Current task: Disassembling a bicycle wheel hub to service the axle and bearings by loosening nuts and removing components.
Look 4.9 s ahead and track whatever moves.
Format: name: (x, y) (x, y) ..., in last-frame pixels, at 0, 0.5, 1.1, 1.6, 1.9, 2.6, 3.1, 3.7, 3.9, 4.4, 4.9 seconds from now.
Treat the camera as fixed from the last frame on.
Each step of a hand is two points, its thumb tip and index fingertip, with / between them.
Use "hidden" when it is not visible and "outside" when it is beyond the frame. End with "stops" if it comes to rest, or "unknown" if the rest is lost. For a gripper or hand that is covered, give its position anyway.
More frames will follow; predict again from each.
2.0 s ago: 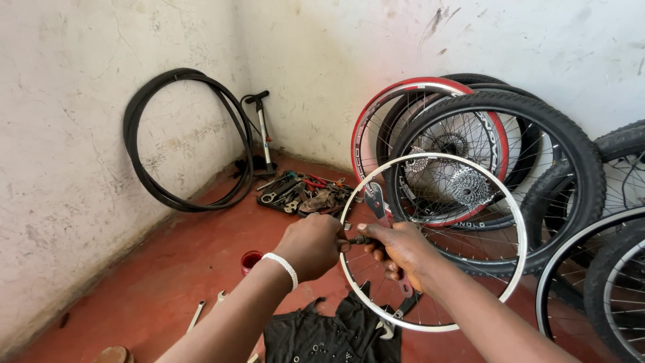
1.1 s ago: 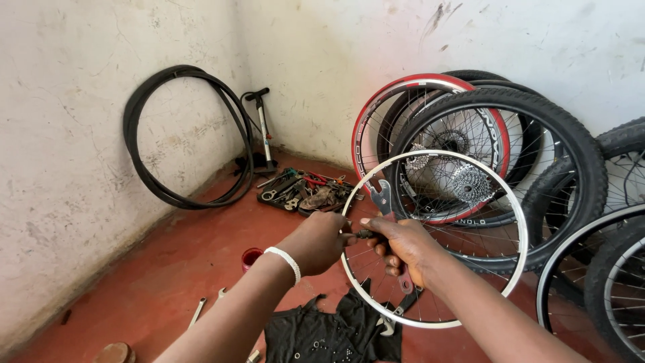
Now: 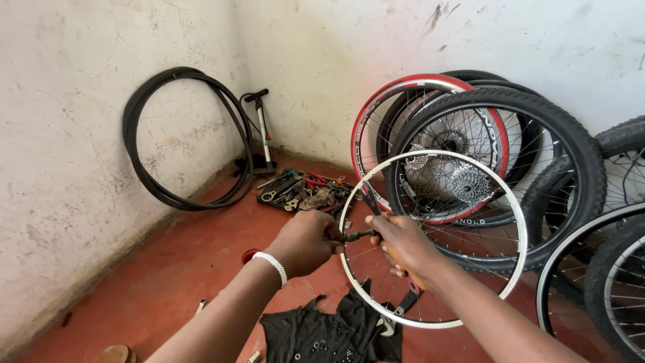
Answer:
dark metal hub axle: (347, 237) (342, 234) (343, 234) (341, 232) (341, 238) (348, 245) (349, 250) (347, 232) stops
left hand: (339, 244)/(337, 243) (338, 242)/(340, 244) (339, 242)/(341, 242) (338, 241)/(340, 239) (334, 245)/(332, 242) (353, 261)/(340, 246) (358, 267)/(344, 255) (347, 243)/(347, 237) (348, 238)/(348, 241) (342, 241)/(340, 239) (351, 241)/(345, 234)
right hand: (372, 221)/(374, 241) (365, 225)/(365, 232) (364, 220)/(366, 234) (366, 219)/(368, 230) (358, 217)/(366, 241) (368, 219)/(372, 235) (369, 221)/(373, 238) (375, 218)/(376, 238) (375, 211)/(379, 238) (364, 217)/(368, 237) (367, 211)/(375, 240)

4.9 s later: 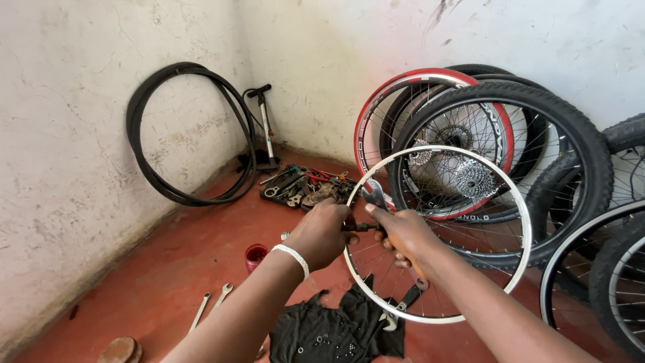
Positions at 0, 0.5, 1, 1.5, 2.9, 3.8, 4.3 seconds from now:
left hand: (354, 238)/(348, 230) (346, 236)/(341, 232) (341, 241)/(340, 241) (341, 225)/(345, 230) (345, 236)/(346, 236) (350, 237)/(340, 222) (347, 236)/(348, 232)
right hand: (370, 207)/(378, 237) (365, 211)/(371, 233) (366, 213)/(372, 232) (369, 216)/(374, 235) (368, 214)/(372, 233) (370, 216)/(372, 234) (372, 222)/(374, 238)

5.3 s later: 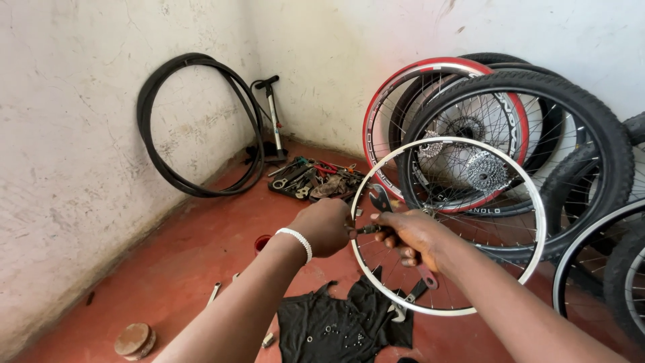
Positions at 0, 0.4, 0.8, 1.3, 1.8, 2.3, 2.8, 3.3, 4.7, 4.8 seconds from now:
dark metal hub axle: (360, 231) (361, 230) (359, 228) (361, 227) (360, 224) (358, 221) (361, 222) (359, 225) (360, 217) (359, 217)
left hand: (349, 233)/(347, 234) (355, 230)/(347, 243) (356, 236)/(350, 229) (359, 238)/(353, 224) (347, 229)/(352, 222) (354, 227)/(348, 234) (359, 235)/(350, 224) (351, 236)/(347, 228) (351, 222)/(350, 221) (353, 224)/(348, 221)
right hand: (375, 217)/(380, 236) (375, 218)/(379, 237) (375, 215)/(378, 233) (374, 215)/(379, 234) (374, 212)/(377, 230) (373, 220)/(373, 215) (372, 212)/(374, 220) (375, 214)/(373, 225) (376, 204)/(380, 218) (376, 208)/(385, 217)

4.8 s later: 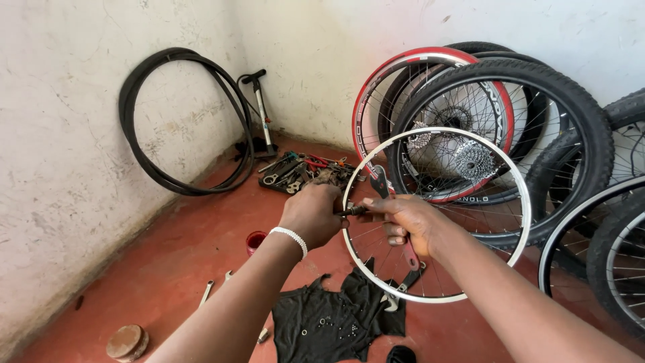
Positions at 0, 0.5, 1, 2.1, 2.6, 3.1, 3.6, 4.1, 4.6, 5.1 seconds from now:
dark metal hub axle: (348, 212) (347, 212) (348, 214) (314, 261) (304, 282) (308, 292) (299, 294) (305, 295) (307, 298) (307, 301)
red-handled pedal wrench: (396, 219) (395, 220) (393, 221) (373, 294) (373, 300) (373, 305) stops
left hand: (342, 219)/(337, 216) (343, 219)/(339, 218) (344, 217)/(342, 218) (321, 252)/(325, 259) (313, 278)/(316, 280) (314, 294)/(318, 291) (306, 298)/(310, 293) (319, 301)/(314, 304) (320, 302)/(313, 306) (320, 305)/(313, 310)
right hand: (364, 203)/(374, 211) (365, 198)/(369, 214) (359, 208)/(368, 217) (369, 280)/(365, 282) (373, 287)/(381, 285) (341, 276)/(342, 270) (340, 271)/(341, 269) (334, 289)/(333, 286) (345, 289)/(346, 288) (328, 300)/(329, 296)

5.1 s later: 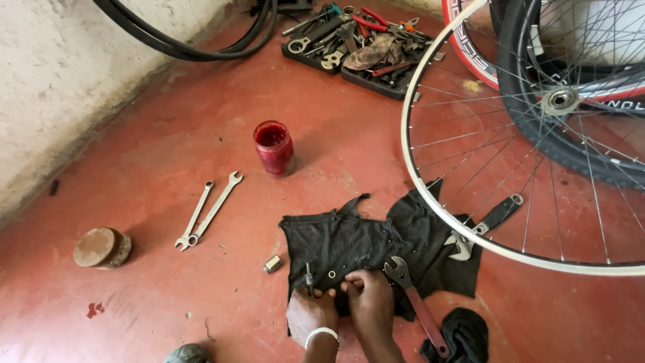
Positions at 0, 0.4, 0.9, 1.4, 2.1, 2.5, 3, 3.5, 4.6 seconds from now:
dark metal hub axle: (310, 285) (312, 296) (298, 307) (282, 332) (308, 320) (309, 331) (310, 317) (328, 315) (341, 291)
black-handled adjustable wrench: (482, 228) (482, 228) (482, 228) (447, 273) (440, 284) stops
black cloth rag: (377, 255) (377, 255) (377, 255) (363, 299) (357, 306) stops
left hand: (332, 294)/(319, 301) (332, 305)/(323, 311) (309, 317)/(303, 320) (296, 342)/(288, 348) (312, 329)/(306, 339) (315, 341)/(309, 347) (311, 334)/(308, 306) (321, 337)/(327, 303) (344, 299)/(338, 290)
right hand: (347, 288)/(348, 282) (360, 290)/(363, 290) (441, 321)/(441, 307) (406, 310)/(402, 278) (398, 304)/(402, 286) (400, 311)/(400, 289) (384, 319)/(376, 289) (347, 312)/(341, 301) (355, 282)/(356, 260)

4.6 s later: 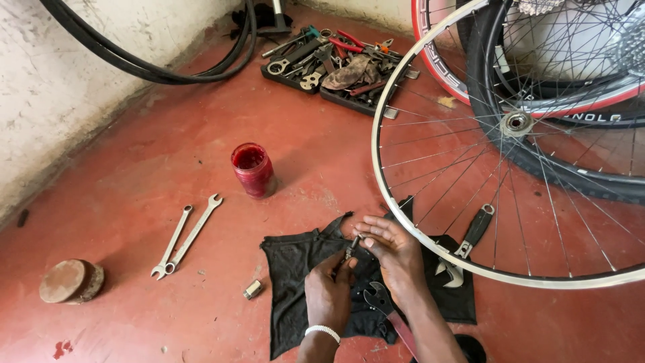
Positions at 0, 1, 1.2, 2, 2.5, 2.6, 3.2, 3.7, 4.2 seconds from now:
dark metal hub axle: (349, 254) (349, 253) (350, 254) (301, 250) (303, 266) (305, 264) (300, 257) (317, 266) (325, 265)
small silver washer: (321, 279) (321, 279) (321, 279) (321, 279) hidden hidden hidden (329, 249) (331, 250)
left hand: (352, 264)/(346, 253) (353, 263)/(352, 251) (353, 264)/(349, 253) (306, 254)/(302, 249) (307, 273)/(303, 268) (309, 271)/(306, 267) (303, 265)/(300, 255) (318, 277)/(315, 265) (325, 279)/(326, 265)
right hand: (365, 245)/(366, 220) (365, 238)/(363, 223) (365, 244)/(362, 225) (345, 274)/(342, 266) (318, 291)/(318, 287) (316, 291)/(316, 290) (315, 294)/(318, 289) (337, 255)/(335, 248) (339, 254)/(336, 248)

